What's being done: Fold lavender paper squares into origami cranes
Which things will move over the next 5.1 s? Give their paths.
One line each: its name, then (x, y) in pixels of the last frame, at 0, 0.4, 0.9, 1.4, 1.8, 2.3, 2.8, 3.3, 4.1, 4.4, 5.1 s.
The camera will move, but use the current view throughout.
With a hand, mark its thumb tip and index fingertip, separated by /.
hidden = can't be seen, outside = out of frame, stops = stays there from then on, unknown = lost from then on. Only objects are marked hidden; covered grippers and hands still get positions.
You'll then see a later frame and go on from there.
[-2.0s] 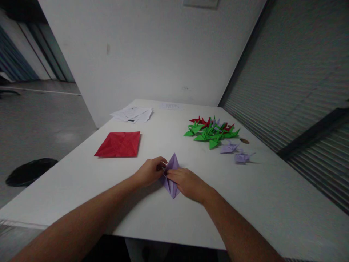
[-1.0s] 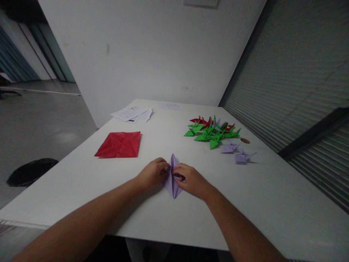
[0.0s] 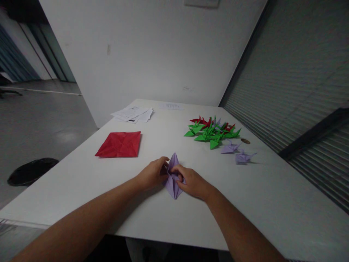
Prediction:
partly folded lavender origami paper: (174, 178) (174, 178) (173, 178) (173, 179) (175, 180) (175, 180) (176, 179) (178, 182) (173, 186) (170, 193) (170, 193)
left hand: (165, 177)/(171, 162) (166, 176)/(173, 166) (166, 176)/(175, 170) (165, 172)/(176, 166) (167, 177)/(177, 170) (169, 183)/(175, 170) (172, 185)/(176, 170) (172, 187)/(179, 175) (173, 174)/(174, 166) (173, 175)/(174, 172) (173, 177)/(174, 171)
right hand: (178, 181)/(171, 173) (178, 182)/(170, 174) (175, 182)/(169, 178) (175, 182)/(169, 178) (181, 180)/(171, 178) (183, 175)/(178, 176) (182, 177)/(178, 177) (182, 170)/(179, 169) (179, 169)/(178, 159) (180, 169)/(178, 167) (177, 167)/(179, 166)

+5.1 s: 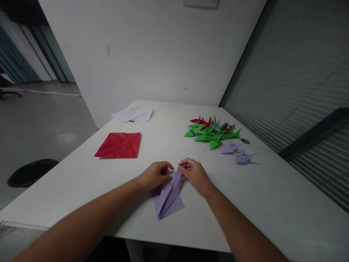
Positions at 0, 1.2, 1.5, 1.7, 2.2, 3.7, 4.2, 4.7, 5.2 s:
partly folded lavender origami paper: (170, 194) (173, 186) (175, 185) (176, 177) (176, 177) (174, 170) (176, 158) (170, 167) (169, 169)
left hand: (172, 178)/(174, 172) (175, 180)/(173, 172) (175, 177)/(173, 174) (173, 168)/(171, 170) (173, 169)/(169, 167) (173, 166)/(173, 160) (172, 162)/(177, 159) (169, 159)/(169, 159) (167, 159)/(168, 158)
right hand: (177, 167)/(178, 167) (184, 162)/(186, 160) (185, 161)/(188, 158) (180, 162)/(185, 156) (176, 165)/(179, 165) (174, 167)/(176, 166) (172, 173)/(170, 162) (183, 168)/(175, 161) (184, 174)/(171, 166)

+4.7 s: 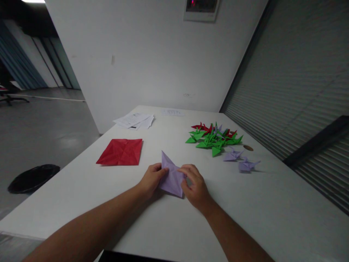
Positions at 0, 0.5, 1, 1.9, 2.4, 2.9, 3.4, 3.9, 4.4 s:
partly folded lavender origami paper: (171, 177) (170, 179) (169, 180) (167, 182) (167, 181) (167, 182) (168, 185) (170, 185) (172, 182)
right hand: (184, 179)/(176, 171) (186, 184)/(173, 176) (183, 189)/(173, 176) (175, 196)/(171, 180) (175, 195)/(171, 184) (176, 193)/(173, 188) (181, 187)/(172, 181) (184, 186)/(170, 179) (185, 183)/(174, 179)

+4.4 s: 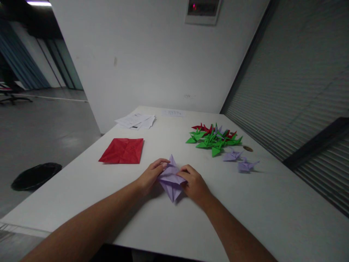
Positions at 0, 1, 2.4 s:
left hand: (168, 165)/(170, 163) (171, 177)/(170, 171) (171, 177)/(169, 171)
right hand: (185, 181)/(174, 177) (185, 176)/(179, 174) (184, 174)/(181, 173)

